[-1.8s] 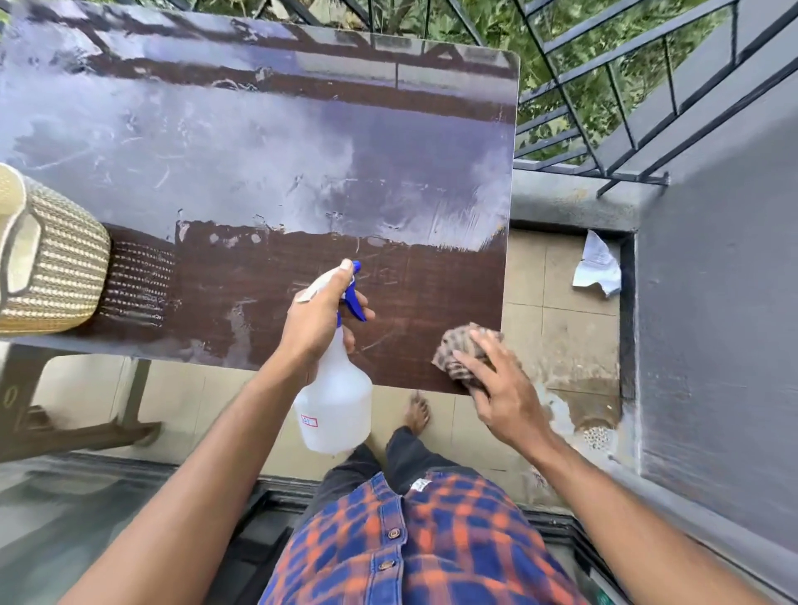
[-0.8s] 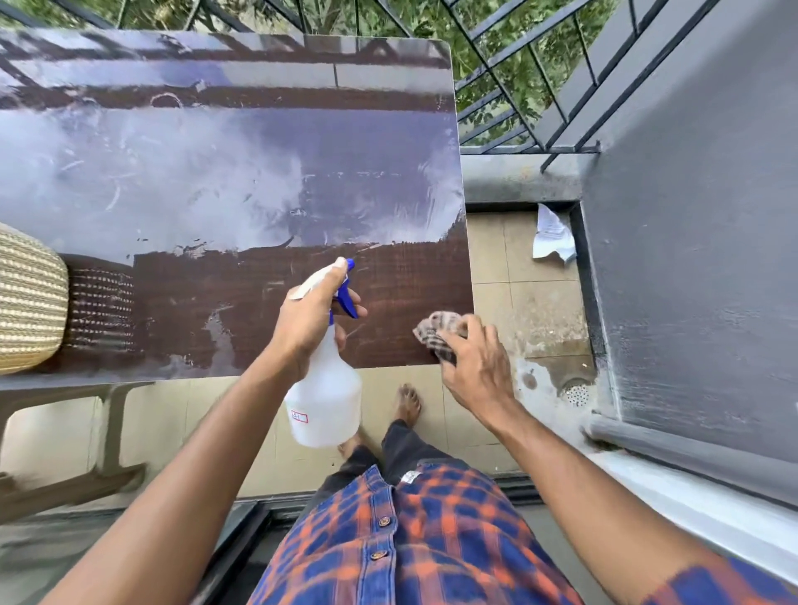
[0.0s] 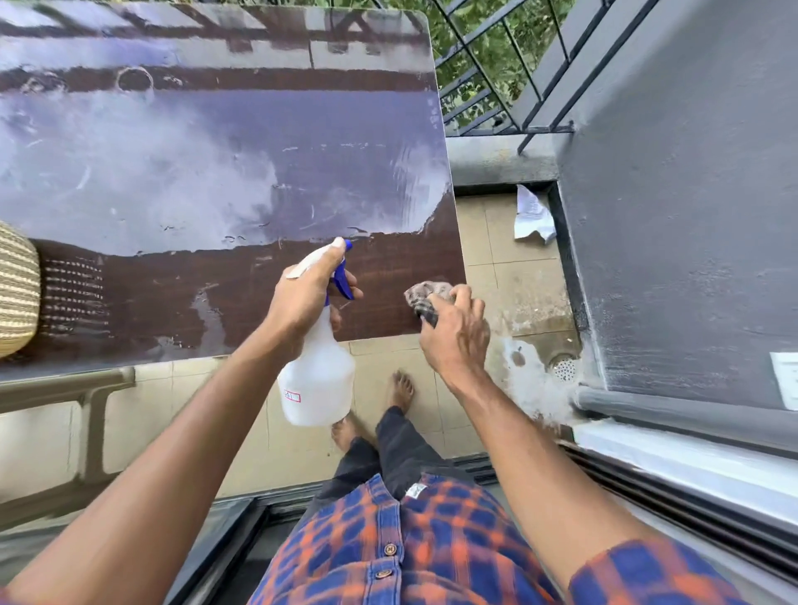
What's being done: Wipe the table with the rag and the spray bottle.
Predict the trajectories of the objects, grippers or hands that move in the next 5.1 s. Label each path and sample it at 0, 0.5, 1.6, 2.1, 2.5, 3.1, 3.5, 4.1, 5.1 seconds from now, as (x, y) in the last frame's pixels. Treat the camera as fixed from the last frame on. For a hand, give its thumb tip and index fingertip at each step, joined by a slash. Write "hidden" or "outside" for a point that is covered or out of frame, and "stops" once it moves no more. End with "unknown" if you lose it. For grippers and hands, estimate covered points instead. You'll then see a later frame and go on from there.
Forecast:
white spray bottle with blue trigger: (317, 355) (306, 359) (276, 326) (266, 286) (276, 274) (249, 292) (236, 298) (203, 331) (59, 309)
brown checked rag: (429, 299) (432, 268) (436, 227) (408, 245) (414, 179) (384, 273) (290, 158) (302, 129) (168, 274)
left hand: (341, 241)/(354, 249) (330, 242)/(343, 255) (287, 206)/(302, 218) (263, 175)/(280, 189) (279, 163)/(294, 175) (237, 176)/(256, 191) (210, 185)/(231, 197) (158, 214)/(183, 224) (32, 188)/(62, 199)
right hand: (427, 323)/(433, 308) (435, 289)/(436, 274) (438, 250)/(439, 230) (411, 269)/(408, 240) (420, 202)/(418, 180) (385, 294)/(378, 281) (282, 182)/(282, 175) (287, 142)/(294, 136) (157, 305)/(155, 292)

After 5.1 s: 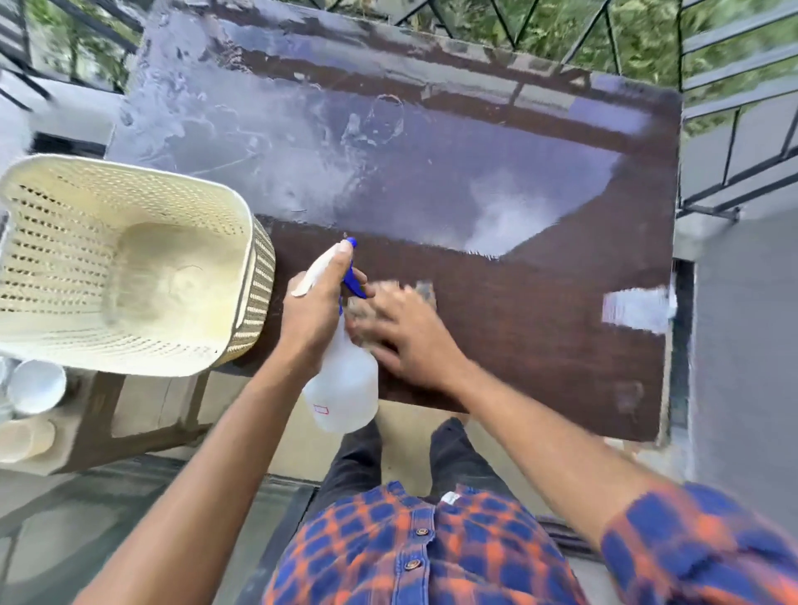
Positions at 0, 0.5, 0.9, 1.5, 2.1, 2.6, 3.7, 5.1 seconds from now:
white spray bottle with blue trigger: (340, 362) (311, 335) (307, 325) (326, 324) (309, 360) (299, 392) (441, 407) (534, 402)
brown checked rag: (380, 312) (412, 197) (379, 297) (394, 254) (376, 378) (415, 250) (609, 387) (639, 391)
left hand: (348, 240)/(365, 253) (329, 214)/(349, 231) (323, 204)/(341, 241) (342, 204)/(355, 244) (320, 243)/(340, 276) (306, 276)/(326, 308) (500, 305)/(486, 341) (621, 327)/(588, 362)
right hand: (367, 342)/(362, 324) (386, 214)/(399, 189) (369, 319)/(369, 293) (382, 263)/(401, 224) (369, 396)/(365, 369) (400, 270)/(420, 235) (600, 400)/(607, 374) (629, 397)/(641, 393)

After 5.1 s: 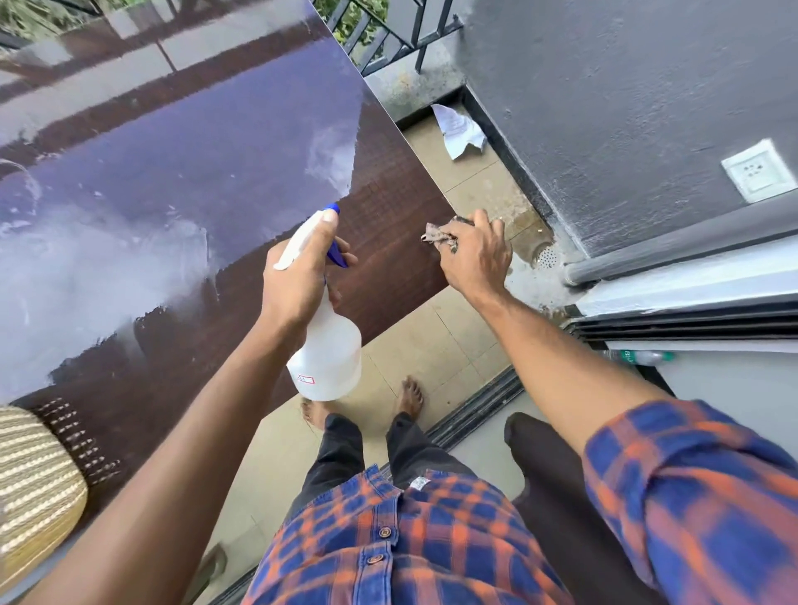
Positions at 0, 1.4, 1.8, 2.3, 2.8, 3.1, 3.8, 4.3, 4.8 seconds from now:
white spray bottle with blue trigger: (325, 331) (335, 324) (340, 330) (301, 348) (179, 383) (124, 390) (71, 349) (31, 371) outside
brown checked rag: (443, 236) (446, 237) (445, 233) (402, 261) (266, 267) (295, 312) (145, 266) (86, 166) outside
left hand: (327, 214)/(344, 260) (337, 206)/(356, 245) (340, 210)/(358, 250) (282, 226)/(310, 260) (126, 257)/(172, 281) (62, 257)/(106, 280) outside/(25, 259) outside outside
right hand: (440, 246)/(445, 235) (447, 254)/(448, 239) (446, 247)/(448, 230) (403, 282)/(397, 252) (276, 292)/(271, 264) (297, 335)/(292, 294) (160, 285)/(139, 251) (92, 189)/(88, 157) outside

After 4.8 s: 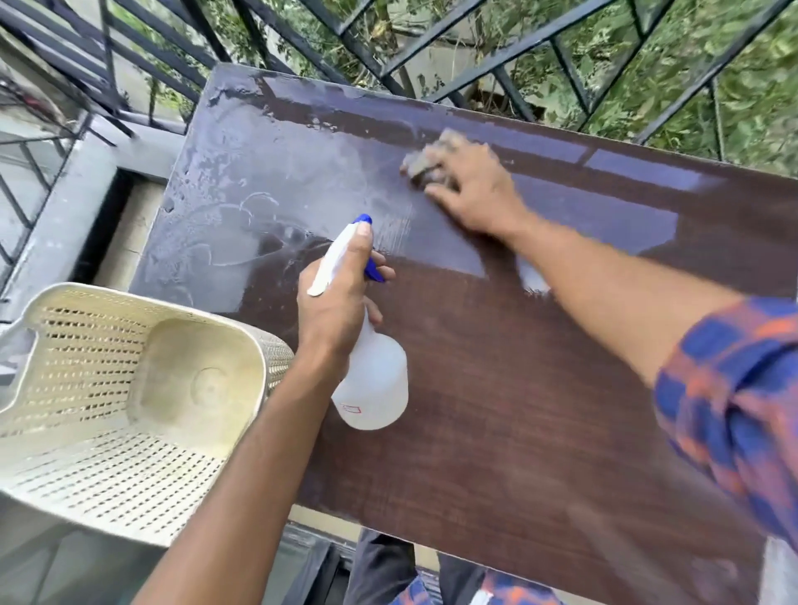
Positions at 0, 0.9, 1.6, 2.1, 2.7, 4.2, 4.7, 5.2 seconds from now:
white spray bottle with blue trigger: (367, 352) (369, 386) outside outside outside (87, 390) stops
brown checked rag: (430, 163) (477, 129) (361, 448) (329, 456) (316, 515) (216, 431) stops
cream plastic basket: (137, 407) (137, 407) (137, 407) (137, 407) (137, 407) (98, 419) (165, 400) (507, 480)
left hand: (361, 227)/(382, 263) (367, 256)/(389, 292) (278, 464)/(310, 482) (132, 581)/(188, 586) (25, 580)/outside (2, 379)/outside (12, 359)/(36, 357) (318, 468)/(338, 437)
right hand: (425, 189)/(421, 162) (463, 146)/(477, 117) (378, 474)/(362, 432) (338, 483)/(332, 441) (323, 546)/(312, 492) (179, 411)/(190, 364) (294, 429)/(310, 363) (684, 545)/(727, 493)

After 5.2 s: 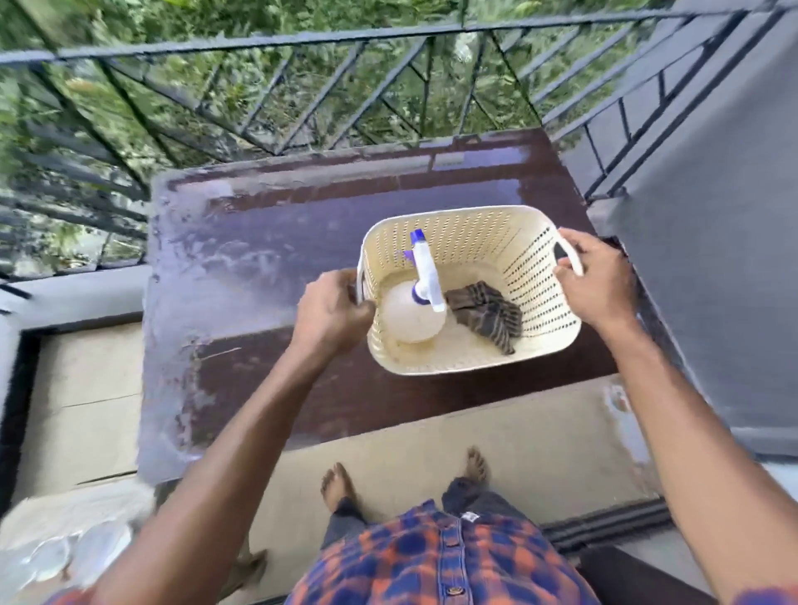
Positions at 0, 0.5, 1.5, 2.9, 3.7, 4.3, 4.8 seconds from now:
white spray bottle with blue trigger: (415, 299) (415, 299) (589, 313) (171, 484) outside (207, 561) (249, 517)
brown checked rag: (486, 313) (486, 313) (591, 320) (377, 358) (341, 384) (371, 379) (400, 377)
cream plastic basket: (469, 289) (598, 311) (565, 322) stops
left hand: (368, 302)/(369, 301) (546, 321)/(533, 326) (625, 308)/(581, 283) (186, 395)/(207, 413) (133, 498)/(145, 538) (273, 448)/(255, 489) (306, 409)/(296, 447)
right hand: (558, 269)/(559, 236) (685, 286)/(679, 257) (591, 325)/(578, 319) (384, 377)/(390, 352) (356, 397)/(354, 372) (375, 393)/(384, 365) (407, 392)/(414, 365)

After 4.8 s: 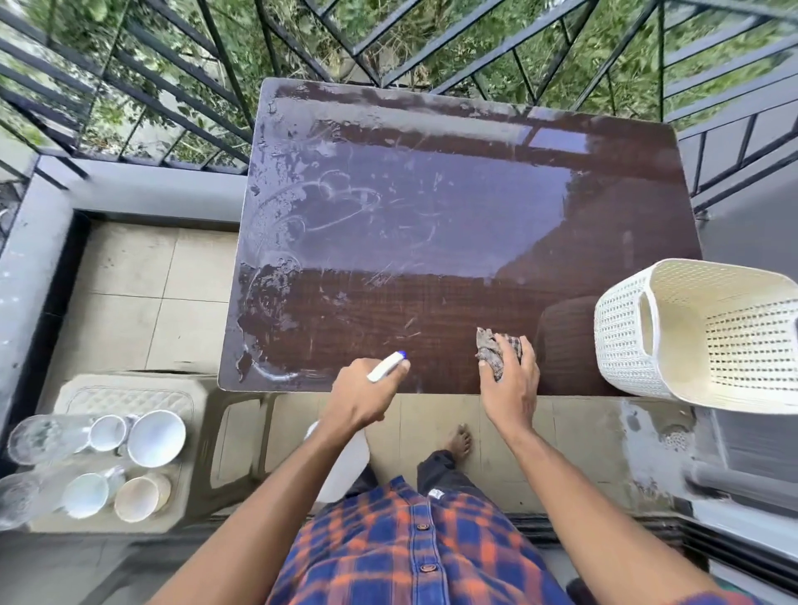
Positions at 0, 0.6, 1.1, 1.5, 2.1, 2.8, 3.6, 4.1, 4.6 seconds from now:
white spray bottle with blue trigger: (345, 447) (234, 461) (161, 491) (214, 452) (179, 443) (187, 419) (202, 284) (202, 197) (213, 181)
brown checked rag: (495, 351) (416, 337) (216, 375) (460, 363) (218, 368) (237, 370) (244, 230) (250, 173) (266, 70)
left hand: (406, 359)/(385, 392) (261, 360)/(266, 386) (164, 385)/(180, 409) (224, 353)/(236, 371) (166, 344)/(187, 368) (174, 324)/(192, 340) (186, 191)/(196, 198) (204, 112)/(213, 121) (218, 98)/(226, 110)
right hand: (485, 366)/(497, 342) (390, 356)/(410, 329) (232, 393)/(214, 382) (459, 383)/(460, 359) (226, 389)/(218, 380) (248, 389)/(236, 382) (257, 250)/(245, 245) (256, 183)/(252, 181) (261, 83)/(263, 80)

